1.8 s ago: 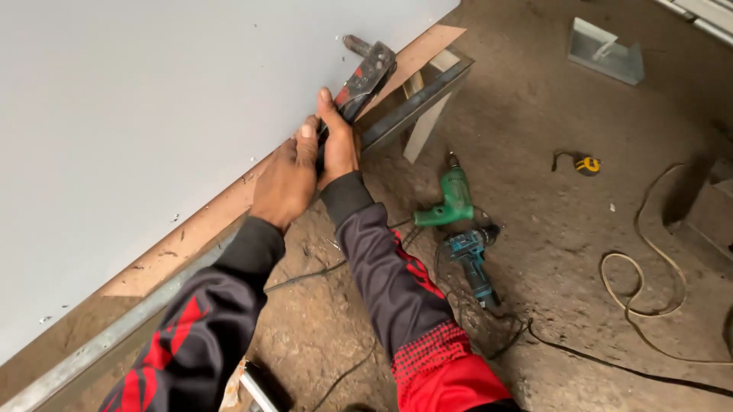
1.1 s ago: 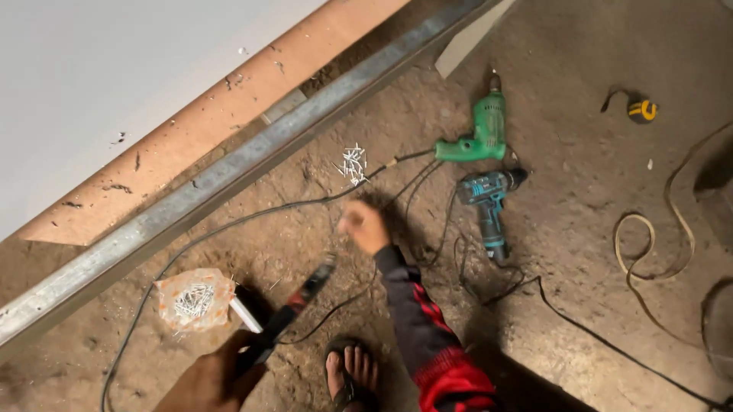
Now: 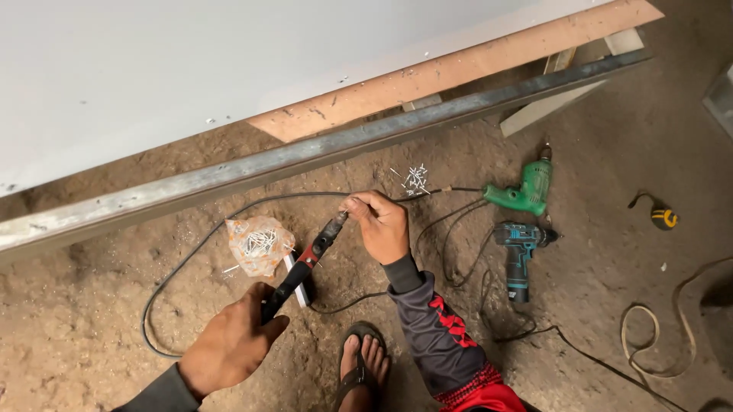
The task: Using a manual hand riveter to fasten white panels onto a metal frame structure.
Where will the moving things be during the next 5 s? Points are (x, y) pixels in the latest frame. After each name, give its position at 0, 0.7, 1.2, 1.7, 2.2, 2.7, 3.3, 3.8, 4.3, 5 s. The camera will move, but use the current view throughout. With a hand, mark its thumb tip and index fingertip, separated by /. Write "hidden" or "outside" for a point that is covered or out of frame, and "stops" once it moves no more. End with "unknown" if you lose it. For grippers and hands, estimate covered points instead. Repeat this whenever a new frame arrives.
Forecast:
black and red hand riveter: (306, 262) (330, 286) (317, 211) (315, 191) (304, 190) (294, 200) (299, 208) (326, 199) (341, 277) (250, 350)
white blind rivet: (347, 209) (369, 226) (349, 125) (346, 109) (336, 125) hidden hidden hidden hidden hidden
left hand: (281, 324)/(273, 306) (301, 361)/(299, 338) (249, 254)/(216, 275) (249, 225)/(215, 234) (241, 208)/(229, 247) (239, 213)/(218, 213) (237, 226)/(219, 227) (270, 215)/(224, 262) (288, 353)/(268, 346) (229, 391)/(229, 393)
right hand: (351, 204)/(346, 203) (313, 321)/(330, 276) (354, 222)/(309, 195) (349, 197)/(308, 173) (322, 150)/(289, 177) (314, 225)/(276, 204) (394, 277)/(328, 248) (352, 169)/(322, 168) (323, 344)/(312, 312) (400, 184)/(402, 179)

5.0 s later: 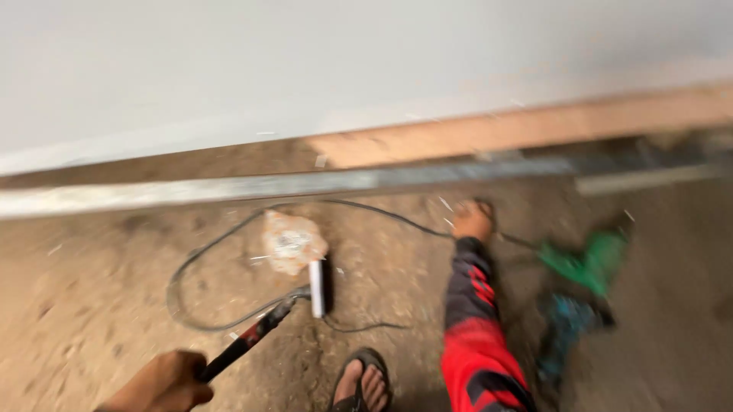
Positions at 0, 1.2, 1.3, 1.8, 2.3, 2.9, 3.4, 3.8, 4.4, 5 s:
black and red hand riveter: (252, 335) (254, 307) (239, 309) (235, 320) (250, 342) (239, 266) (231, 254) (242, 254) (248, 242) (238, 255)
white blind rivet: hidden hidden hidden (231, 280) (247, 294) (84, 216) (56, 214) (72, 217) hidden hidden
left hand: (219, 371)/(219, 372) (238, 353)/(238, 361) (226, 360)/(226, 362) (222, 375)/(223, 375) (221, 402)/(224, 404) (196, 275)/(247, 253) (191, 265)/(227, 257) (200, 254)/(238, 250) (188, 254)/(238, 252) (173, 262)/(227, 261)
right hand: (460, 208)/(463, 204) (271, 342)/(274, 334) (294, 304)/(291, 297) (263, 265)/(262, 258) (258, 369)/(263, 305) (302, 294)/(268, 238) (303, 290)/(272, 226) (300, 288)/(273, 218) (372, 231)/(347, 215) (394, 246)/(331, 176)

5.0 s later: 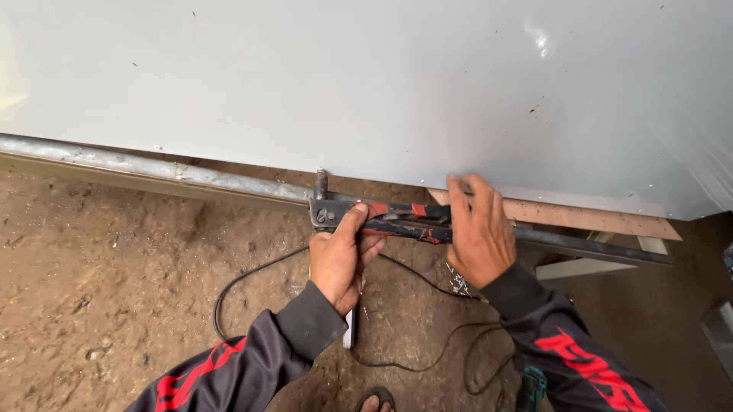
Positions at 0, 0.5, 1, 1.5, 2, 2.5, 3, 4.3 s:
black and red hand riveter: (376, 219) (381, 221) (378, 205) (385, 220) (383, 216) (381, 263) (262, 335) (101, 339)
left hand: (362, 206)/(367, 222) (374, 204)/(379, 221) (370, 197)/(374, 216) (374, 208)/(381, 221) (376, 203)/(383, 216) (397, 329)/(384, 293) (247, 374)/(240, 367) (130, 364)/(138, 372)
right hand: (462, 233)/(451, 178) (441, 265)/(436, 193) (441, 205)/(437, 183) (475, 241)/(458, 189) (460, 255)/(442, 188) (406, 314)/(406, 287) (476, 280)/(481, 274) (327, 280)/(320, 273)

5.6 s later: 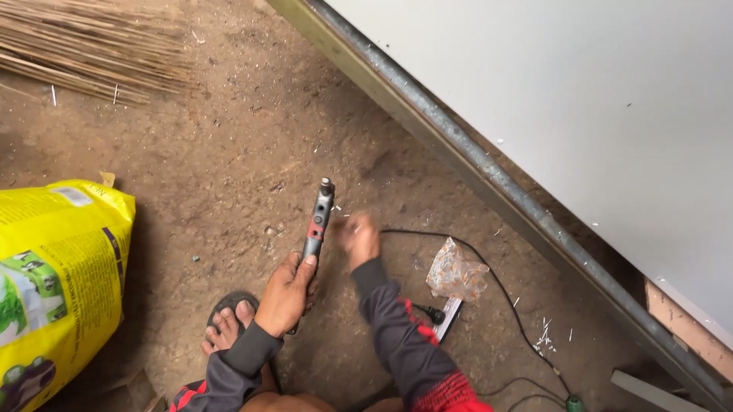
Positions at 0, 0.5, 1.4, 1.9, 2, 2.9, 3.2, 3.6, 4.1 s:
black and red hand riveter: (316, 231) (312, 222) (321, 225) (317, 209) (318, 205) (253, 79) (263, 69) (257, 60) (275, 37)
white blind rivet: hidden hidden (343, 182) (326, 149) (299, 138) outside outside outside hidden
left hand: (307, 256)/(313, 276) (318, 256)/(309, 268) (324, 261)/(316, 263) (320, 249)/(315, 257) (294, 232)/(308, 249) (244, 47)/(263, 51) (258, 33)/(280, 47) (301, 70)/(307, 60) (326, 15)/(340, 62)
right hand: (352, 219)/(348, 221) (360, 176)/(349, 177) (341, 177)/(339, 172) (318, 243)/(325, 204) (332, 244)/(297, 221) (302, 199)/(333, 99) (302, 190)/(341, 92) (317, 176)/(341, 91) (348, 109)/(357, 90)

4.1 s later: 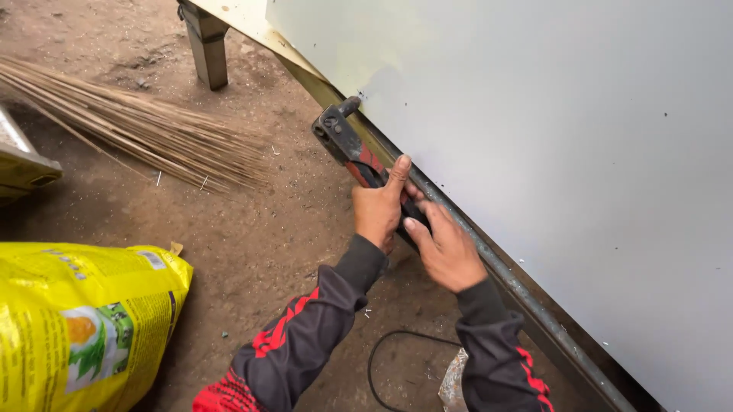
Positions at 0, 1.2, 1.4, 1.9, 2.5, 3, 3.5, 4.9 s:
black and red hand riveter: (362, 164) (363, 164) (356, 163) (358, 172) (310, 259) (305, 306) (305, 285) (360, 307)
left hand: (406, 157)/(409, 187) (411, 178)/(348, 162) (352, 236)/(347, 193) (399, 171)/(397, 180) (345, 278)/(338, 284) (325, 92)/(322, 79) (312, 91)/(316, 109) (355, 345)/(362, 302)
right hand: (411, 223)/(415, 206) (408, 212)/(408, 196) (411, 213)/(410, 196) (381, 266)/(414, 201) (341, 321)/(348, 297) (343, 355)/(332, 325) (338, 334)/(332, 305) (361, 303)/(357, 295)

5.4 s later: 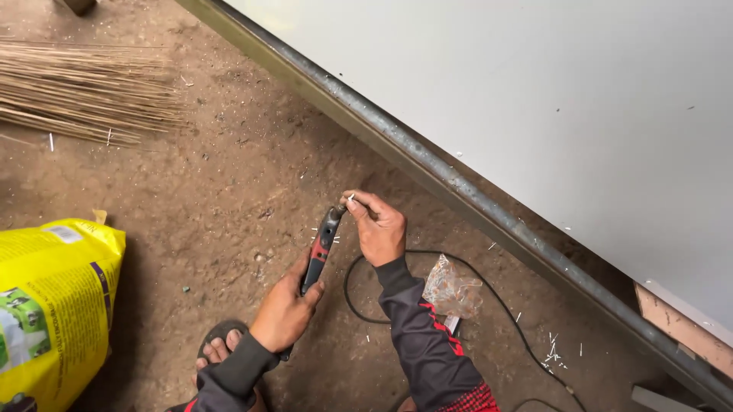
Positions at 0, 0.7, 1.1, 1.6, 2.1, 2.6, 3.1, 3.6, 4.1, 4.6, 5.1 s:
black and red hand riveter: (318, 252) (317, 237) (306, 221) (350, 186) (366, 173) (349, 162) (350, 167) (353, 180) (349, 173) (347, 170) (256, 208)
white blind rivet: (350, 199) (314, 176) (290, 146) (347, 95) hidden hidden hidden hidden hidden hidden hidden
left hand: (318, 286)/(313, 247) (309, 260)/(314, 234) (322, 227)/(328, 218) (350, 148)/(365, 159) (370, 132)/(373, 149) (391, 146)/(386, 168) (376, 233)/(335, 179) (393, 173)/(382, 187) (360, 260)/(344, 199) (391, 176)/(378, 170) (288, 229)/(271, 222)
right hand: (350, 203)/(348, 192) (335, 282)/(317, 281) (329, 286)/(326, 225) (370, 263)/(413, 187) (371, 257)/(413, 182) (380, 244)/(397, 191) (404, 212)/(400, 197) (392, 245)/(403, 214) (407, 218)/(402, 204) (384, 244)/(400, 186) (285, 318)/(292, 248)

